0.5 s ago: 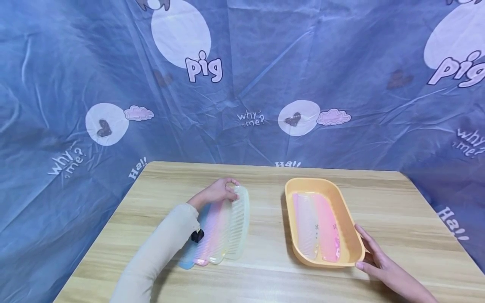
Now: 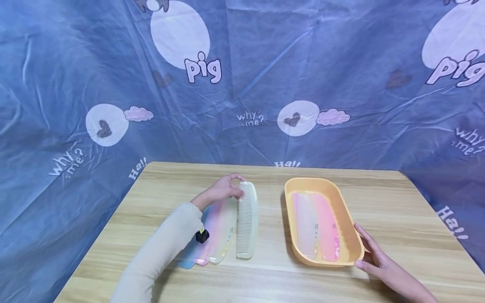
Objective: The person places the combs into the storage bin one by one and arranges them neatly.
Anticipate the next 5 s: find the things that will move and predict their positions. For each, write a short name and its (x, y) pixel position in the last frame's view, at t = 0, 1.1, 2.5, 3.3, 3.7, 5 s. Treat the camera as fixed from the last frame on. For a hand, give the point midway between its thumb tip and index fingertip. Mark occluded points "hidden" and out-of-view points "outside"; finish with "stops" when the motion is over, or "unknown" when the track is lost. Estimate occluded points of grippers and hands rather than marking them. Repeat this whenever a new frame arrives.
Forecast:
pale green translucent comb: (247, 219) (272, 201) (323, 215) (330, 220) (331, 223) (331, 227)
left hand: (250, 189) (270, 169) (321, 183) (330, 189) (329, 195) (328, 197)

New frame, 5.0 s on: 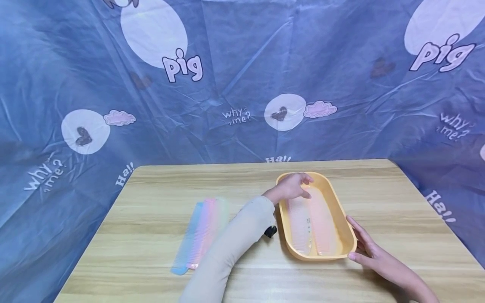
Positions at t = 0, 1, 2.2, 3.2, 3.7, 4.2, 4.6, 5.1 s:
left hand: (319, 191) (318, 211) (313, 217) (314, 225) (318, 221) (317, 219) (316, 210) (306, 196)

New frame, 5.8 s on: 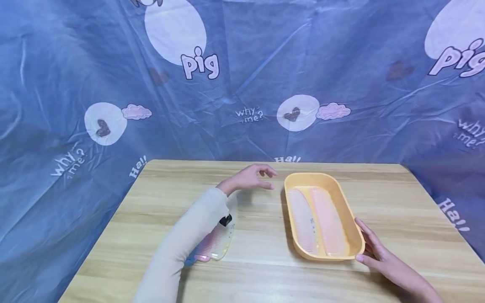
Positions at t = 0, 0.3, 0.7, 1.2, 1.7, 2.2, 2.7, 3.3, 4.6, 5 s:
pale yellow printed comb: (224, 237) (224, 237) (224, 237) (224, 237) (224, 237) (224, 237) (222, 227) (223, 229) (227, 220) (232, 215)
left hand: (280, 182) (269, 180) (255, 183) (243, 188) (236, 194) (233, 197) (231, 198) (231, 199) (236, 191) (238, 185)

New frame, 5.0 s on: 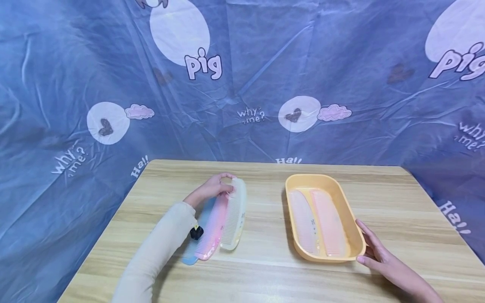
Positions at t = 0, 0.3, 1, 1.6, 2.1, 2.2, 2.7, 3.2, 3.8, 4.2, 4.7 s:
pale yellow printed comb: (235, 213) (238, 206) (245, 195) (255, 187) (268, 183) (271, 182) (287, 184) (299, 192) (303, 205) (304, 212) (304, 212)
left hand: (239, 185) (240, 178) (244, 166) (253, 158) (263, 153) (265, 153) (279, 156) (289, 164) (297, 175) (299, 181) (300, 183)

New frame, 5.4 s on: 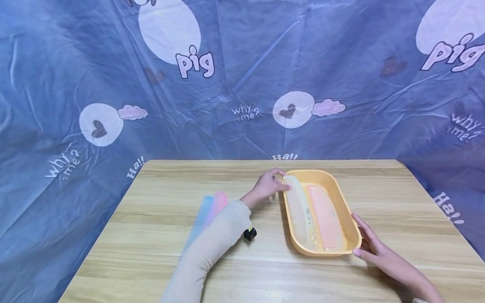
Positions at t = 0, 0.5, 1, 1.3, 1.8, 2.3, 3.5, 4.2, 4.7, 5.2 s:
pink translucent comb: (217, 205) (217, 205) (217, 205) (217, 205) (217, 205) (217, 205) (217, 205) (217, 205) (211, 225) (212, 226)
left hand: (295, 183) (296, 183) (288, 180) (278, 177) (264, 176) (246, 177) (224, 190) (222, 196) stops

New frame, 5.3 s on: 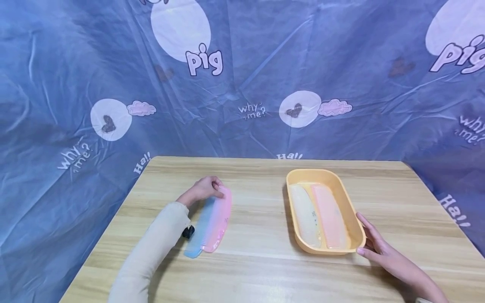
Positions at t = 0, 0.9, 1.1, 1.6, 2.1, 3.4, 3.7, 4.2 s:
pink translucent comb: (219, 220) (225, 217) (229, 216) (238, 210) (249, 207) (277, 194) (285, 193) (302, 196)
left hand: (226, 193) (231, 187) (233, 184) (236, 179) (242, 176) (264, 167) (273, 164) (291, 164)

